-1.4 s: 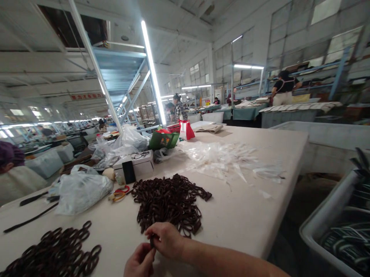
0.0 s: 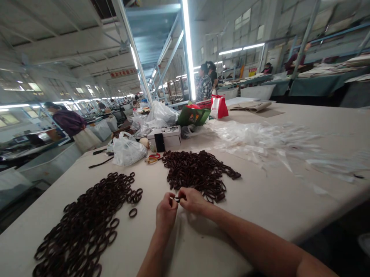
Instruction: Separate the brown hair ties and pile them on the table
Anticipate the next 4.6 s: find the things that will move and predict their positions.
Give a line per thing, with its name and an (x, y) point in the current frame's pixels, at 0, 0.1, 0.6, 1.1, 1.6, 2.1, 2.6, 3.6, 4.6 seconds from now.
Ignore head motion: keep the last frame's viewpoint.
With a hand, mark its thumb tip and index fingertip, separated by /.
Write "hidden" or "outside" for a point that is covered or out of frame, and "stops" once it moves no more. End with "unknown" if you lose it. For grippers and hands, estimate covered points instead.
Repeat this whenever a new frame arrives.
brown hair tie: hidden hidden (187, 189) (182, 190) (178, 195) (177, 195) (176, 197) (177, 198) (147, 198)
left hand: (173, 200)/(174, 197) (172, 200)/(174, 198) (132, 195)/(128, 198) (175, 197)/(174, 197) (181, 199)/(178, 200) (178, 201)/(178, 200) (179, 201)/(177, 203) (175, 202)/(175, 201) (148, 195)/(145, 196)
right hand: (182, 199)/(179, 198) (180, 201)/(179, 200) (188, 189)/(188, 189) (185, 191)/(182, 190) (179, 193)/(178, 195) (174, 196)/(177, 195) (178, 198)/(176, 197) (182, 198)/(180, 197) (185, 203)/(182, 207)

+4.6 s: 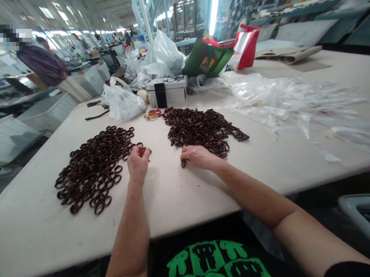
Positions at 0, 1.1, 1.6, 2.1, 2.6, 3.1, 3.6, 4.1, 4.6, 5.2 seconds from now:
brown hair tie: (183, 163) (180, 156) (181, 155) (181, 155) (181, 153) (182, 152) hidden hidden hidden hidden
brown hair tie: hidden hidden hidden hidden hidden hidden (171, 148) (167, 146) (139, 139) (139, 139)
brown hair tie: hidden hidden hidden hidden hidden hidden hidden hidden (187, 142) (181, 150)
left hand: (149, 149)/(146, 150) (182, 160)/(180, 161) unknown
right hand: (187, 158)/(183, 162) (183, 156)/(179, 157) (181, 164)/(178, 160) (184, 158)/(182, 155) (187, 152)/(182, 151) (186, 152)/(181, 151) (194, 142)/(194, 140) (194, 145)/(192, 144) (190, 145)/(186, 144) (182, 152)/(178, 151)

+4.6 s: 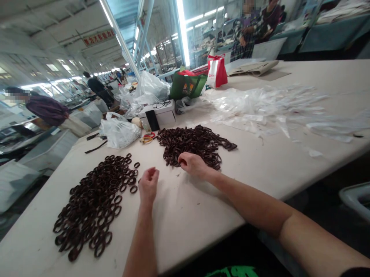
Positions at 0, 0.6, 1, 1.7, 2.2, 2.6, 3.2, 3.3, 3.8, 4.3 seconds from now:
brown hair tie: (181, 162) (176, 170) (176, 174) (173, 178) (177, 174) (176, 174) (174, 177) (174, 176) (152, 171) hidden
left hand: (158, 173)/(156, 171) (179, 175)/(176, 177) (178, 177)/(176, 181) (172, 177)/(172, 178) (176, 176)/(174, 177) (174, 177)/(173, 177) (173, 179)/(173, 177) (172, 178)/(172, 177) (150, 174)/(146, 172) (155, 171)/(147, 166)
right hand: (184, 164)/(180, 164) (178, 172)/(174, 171) (179, 174)/(173, 175) (179, 179)/(177, 179) (182, 174)/(180, 173) (181, 174)/(180, 173) (179, 177)/(179, 177) (180, 178)/(179, 178) (181, 167)/(180, 165) (190, 162)/(188, 162)

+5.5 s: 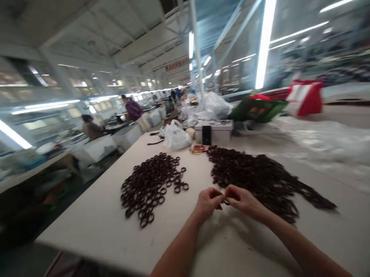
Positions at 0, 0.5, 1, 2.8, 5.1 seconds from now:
left hand: (225, 197)/(222, 198) (224, 198)/(223, 200) (227, 205)/(225, 202) (187, 180)/(180, 175) unknown

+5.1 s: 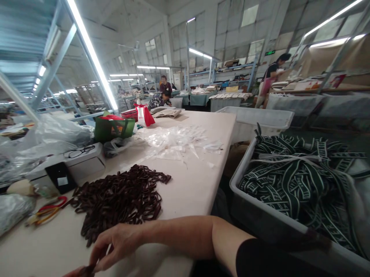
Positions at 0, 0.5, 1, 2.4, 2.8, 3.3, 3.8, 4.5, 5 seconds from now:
brown hair tie: (90, 270) (95, 256) (98, 252) hidden hidden hidden hidden hidden hidden
brown hair tie: hidden hidden hidden (96, 261) (99, 258) (88, 266) (89, 267) (99, 251) (41, 275)
right hand: (94, 276)/(94, 270) (94, 265)/(98, 250) (101, 250)/(98, 242) (95, 259)/(96, 261) (102, 254)/(96, 257) (100, 264)/(95, 265) (100, 264)/(97, 263) (108, 240)/(99, 243) (109, 232)/(104, 232)

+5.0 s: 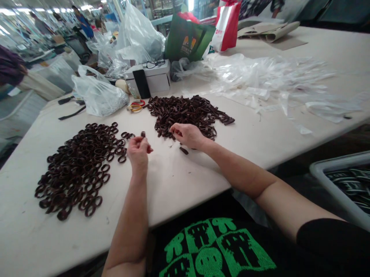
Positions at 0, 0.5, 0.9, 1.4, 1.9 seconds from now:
brown hair tie: (184, 151) (177, 148) (171, 141) (171, 146) (167, 148)
left hand: (146, 141)/(141, 140) (154, 142)/(149, 137) (175, 145)/(171, 148) unknown
right hand: (175, 136)/(172, 134) (180, 150)/(176, 150) (174, 141)/(168, 140) (171, 148)/(166, 145) (171, 153)/(169, 150)

